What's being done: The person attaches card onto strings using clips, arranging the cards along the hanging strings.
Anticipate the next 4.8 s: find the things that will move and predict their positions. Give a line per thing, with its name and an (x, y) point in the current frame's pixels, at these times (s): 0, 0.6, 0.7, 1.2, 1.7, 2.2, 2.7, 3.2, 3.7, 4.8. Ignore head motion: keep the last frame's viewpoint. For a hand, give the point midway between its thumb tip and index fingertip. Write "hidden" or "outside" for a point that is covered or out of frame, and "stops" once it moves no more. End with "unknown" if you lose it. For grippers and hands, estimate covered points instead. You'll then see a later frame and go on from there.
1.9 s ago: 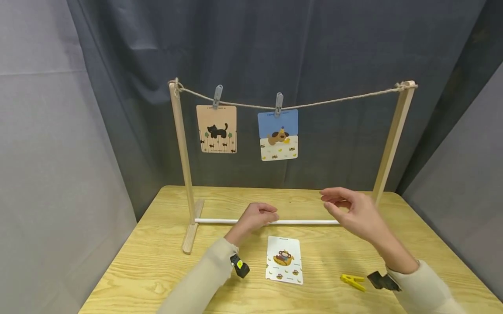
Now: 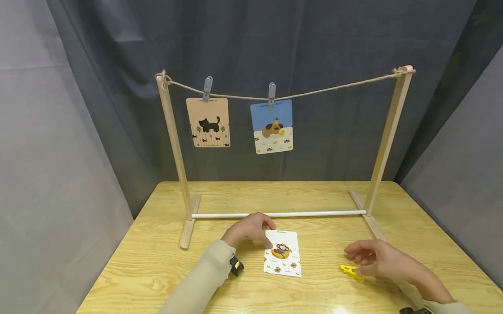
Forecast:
white monkey picture card: (282, 253) (282, 254) (282, 254) (282, 253) (282, 254) (283, 252) (282, 251) (282, 248) (283, 242) (289, 226)
yellow clothespin: (351, 271) (351, 271) (351, 271) (351, 271) (350, 271) (350, 269) (350, 268) (350, 267) (351, 265) (350, 258)
left hand: (280, 236) (280, 237) (279, 237) (279, 236) (279, 236) (279, 235) (279, 234) (280, 230) (282, 223) (286, 210)
right hand: (355, 257) (363, 265) (363, 266) (363, 268) (364, 268) (363, 267) (363, 266) (363, 264) (364, 263) (363, 256)

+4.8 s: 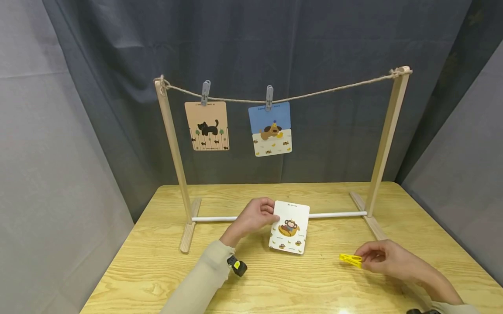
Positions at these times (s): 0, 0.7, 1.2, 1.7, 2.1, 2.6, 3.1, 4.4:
white monkey picture card: (289, 228) (294, 220) (297, 216) (299, 215) (305, 204) (318, 189) (324, 169) (330, 144)
yellow clothespin: (351, 260) (352, 255) (353, 249) (353, 247) (354, 244) (355, 242) (359, 235) (384, 150)
left hand: (286, 212) (290, 207) (292, 204) (292, 200) (297, 190) (309, 175) (314, 156) (321, 135)
right hand: (364, 257) (363, 252) (364, 248) (364, 245) (366, 243) (367, 241) (370, 234) (397, 152)

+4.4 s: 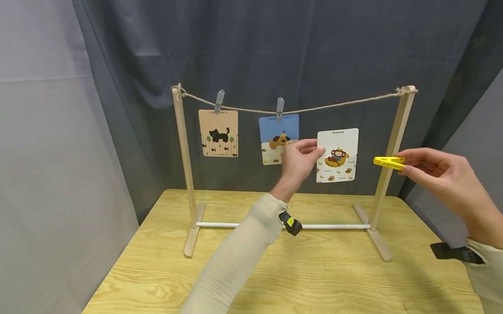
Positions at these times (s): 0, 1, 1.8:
yellow clothespin: (389, 163) (364, 101) (346, 93)
right hand: (402, 166) (377, 98) (360, 85)

